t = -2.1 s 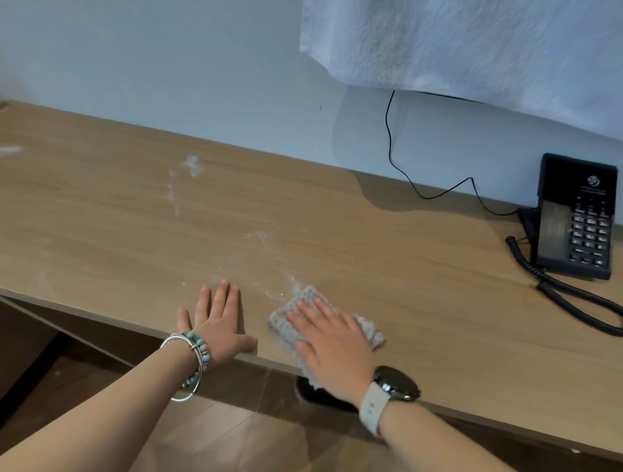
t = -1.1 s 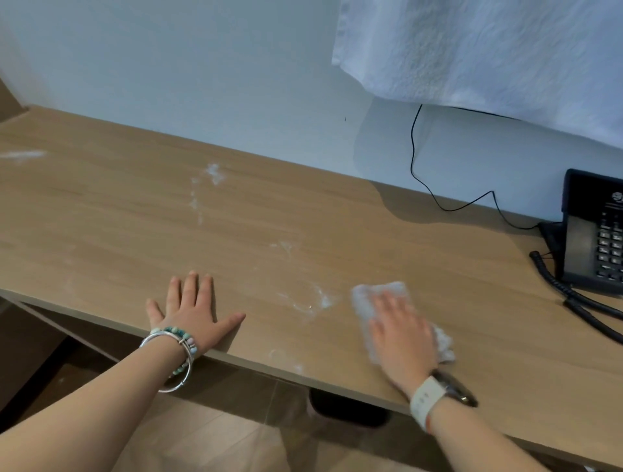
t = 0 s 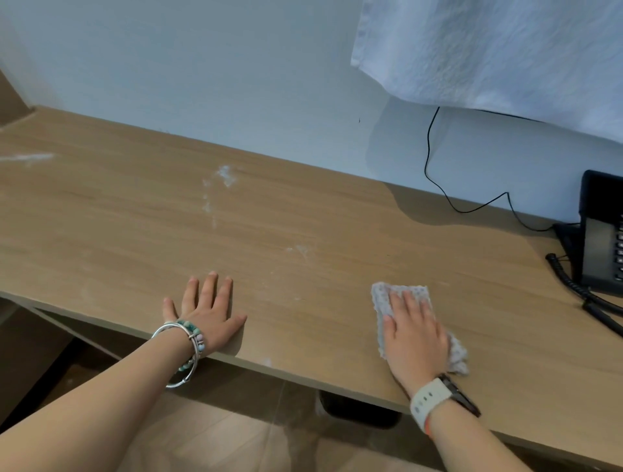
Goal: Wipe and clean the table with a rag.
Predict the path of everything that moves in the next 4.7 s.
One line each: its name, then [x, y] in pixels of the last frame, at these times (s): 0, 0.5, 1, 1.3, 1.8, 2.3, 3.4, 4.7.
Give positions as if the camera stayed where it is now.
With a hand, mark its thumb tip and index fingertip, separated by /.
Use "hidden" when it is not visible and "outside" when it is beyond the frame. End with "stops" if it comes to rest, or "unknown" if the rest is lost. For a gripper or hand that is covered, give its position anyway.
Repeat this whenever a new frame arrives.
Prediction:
grey rag: [412, 327] [417, 326] [446, 301] [371, 290] [404, 254] [343, 273] [393, 202] [332, 250]
left hand: [242, 308]/[228, 272] [245, 307]/[230, 273] [257, 296]/[242, 264] [267, 277]/[252, 245] [275, 262]/[260, 233] [274, 262]/[262, 231] [274, 250]/[264, 225] [214, 263]/[203, 239]
right hand: [389, 309]/[393, 285] [391, 307]/[400, 283] [424, 282]/[434, 265] [357, 296]/[346, 283] [400, 240]/[391, 226] [332, 267]/[320, 245] [375, 193]/[373, 184] [316, 247]/[305, 235]

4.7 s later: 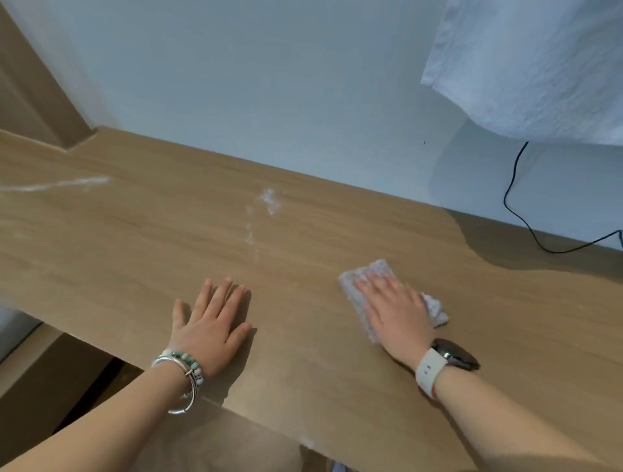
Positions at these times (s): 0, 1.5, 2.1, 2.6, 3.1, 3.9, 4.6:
grey rag: [386, 300] [406, 369] [322, 379] [284, 392] [312, 398] [464, 391] [459, 341]
left hand: [253, 314]/[243, 279] [225, 332]/[218, 291] [222, 331]/[218, 292] [221, 332]/[220, 293] [221, 334]/[220, 293] [369, 320]/[361, 282] [381, 309]/[366, 271]
right hand: [367, 296]/[354, 276] [385, 350]/[393, 320] [300, 371]/[307, 334] [253, 392]/[267, 356] [281, 394]/[295, 360] [440, 383]/[435, 356] [449, 352]/[430, 320]

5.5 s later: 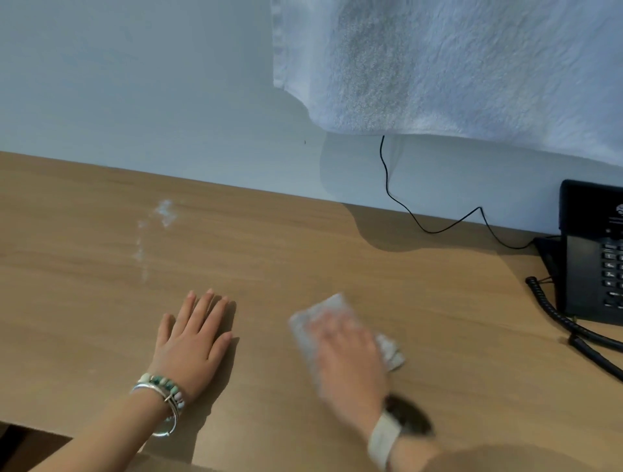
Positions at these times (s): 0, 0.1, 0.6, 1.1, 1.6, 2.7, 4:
grey rag: [338, 341] [269, 407] [201, 427] [101, 401] [122, 353] [269, 230] [241, 206]
left hand: [224, 332]/[224, 287] [205, 344]/[207, 299] [93, 364]/[87, 323] [48, 370]/[53, 329] [63, 325]/[65, 290] [102, 253]/[103, 230] [113, 249]/[108, 223]
right hand: [318, 355]/[310, 324] [247, 427]/[229, 394] [157, 465]/[162, 423] [60, 412]/[72, 367] [93, 356]/[101, 321] [250, 217]/[264, 202] [221, 201]/[229, 187]

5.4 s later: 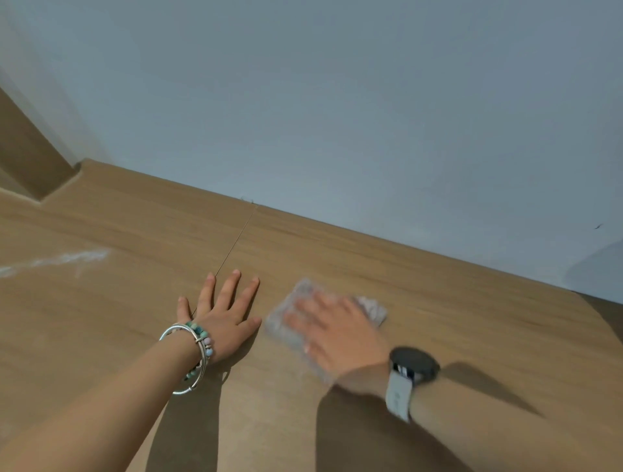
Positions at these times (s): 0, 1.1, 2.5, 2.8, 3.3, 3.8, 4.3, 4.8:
grey rag: [319, 323] [416, 290] outside outside outside outside [237, 444] [210, 421]
left hand: [258, 310]/[257, 274] [257, 310]/[258, 274] outside/[209, 400] outside/[159, 411] outside/[166, 414] outside/[159, 434] [149, 403]/[166, 338] [146, 368]/[163, 324]
right hand: [303, 338]/[282, 305] [394, 292]/[383, 265] outside/[394, 410] outside outside outside outside/[207, 420] [189, 454]/[187, 405]

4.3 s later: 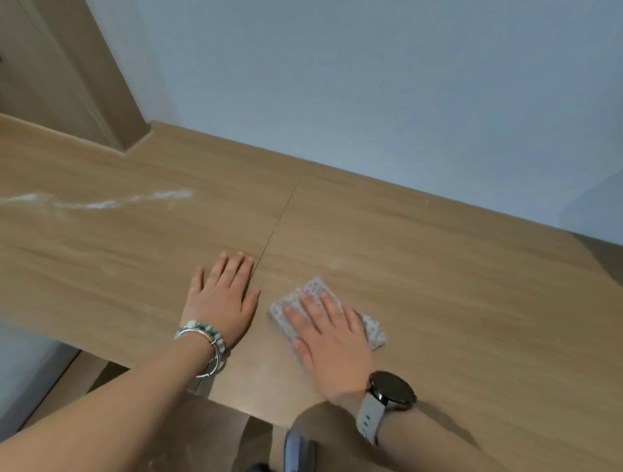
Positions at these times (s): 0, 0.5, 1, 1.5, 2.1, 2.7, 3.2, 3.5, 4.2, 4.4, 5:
grey rag: [319, 320] [296, 307] [301, 285] [332, 268] [450, 235] [460, 225] [398, 203] [321, 227] [403, 213] [329, 292] [354, 337]
left hand: [256, 287]/[251, 254] [246, 268]/[244, 246] [240, 264]/[243, 251] [260, 259]/[257, 242] [264, 251]/[263, 238] [263, 252]/[264, 236] [260, 247]/[264, 231] [258, 247]/[263, 231] [259, 245]/[262, 233] [261, 245]/[263, 233] [278, 284]/[269, 260]
right hand: [299, 335]/[292, 309] [286, 325]/[276, 298] [283, 288]/[269, 263] [320, 275]/[310, 260] [430, 220]/[435, 206] [439, 208]/[447, 200] [379, 192]/[382, 181] [309, 232]/[292, 213] [382, 208]/[382, 189] [315, 302]/[299, 277] [342, 352]/[326, 323]

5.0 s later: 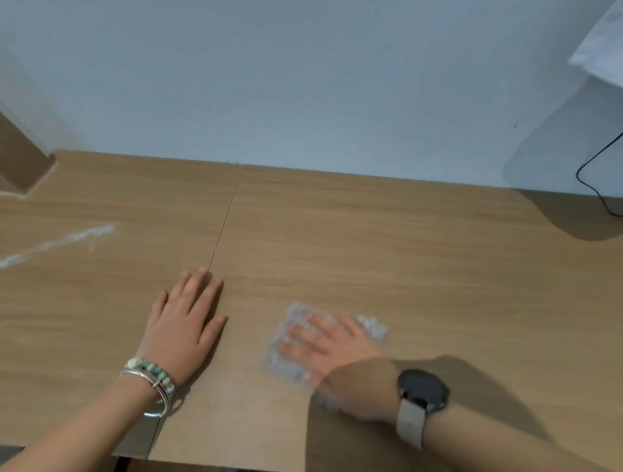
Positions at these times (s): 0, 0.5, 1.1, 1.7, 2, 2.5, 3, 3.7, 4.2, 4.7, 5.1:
grey rag: [318, 349] [302, 360] [279, 376] [341, 385] [131, 407] [123, 372] [115, 358] [286, 221] [241, 183] [235, 197] [233, 195]
left hand: [227, 311]/[217, 283] [226, 318]/[221, 286] [163, 377]/[164, 348] [54, 398]/[99, 338] [43, 386]/[82, 341] [22, 370]/[71, 312] [43, 359]/[74, 323] [79, 305]/[93, 286] stops
right hand: [307, 370]/[287, 341] [281, 366]/[258, 336] [253, 381]/[240, 346] [314, 363]/[331, 329] [90, 429]/[104, 383] [86, 388]/[103, 342] [81, 377]/[93, 341] [262, 215]/[272, 195] [219, 183]/[223, 166] [212, 195]/[216, 177] [207, 189]/[215, 171]

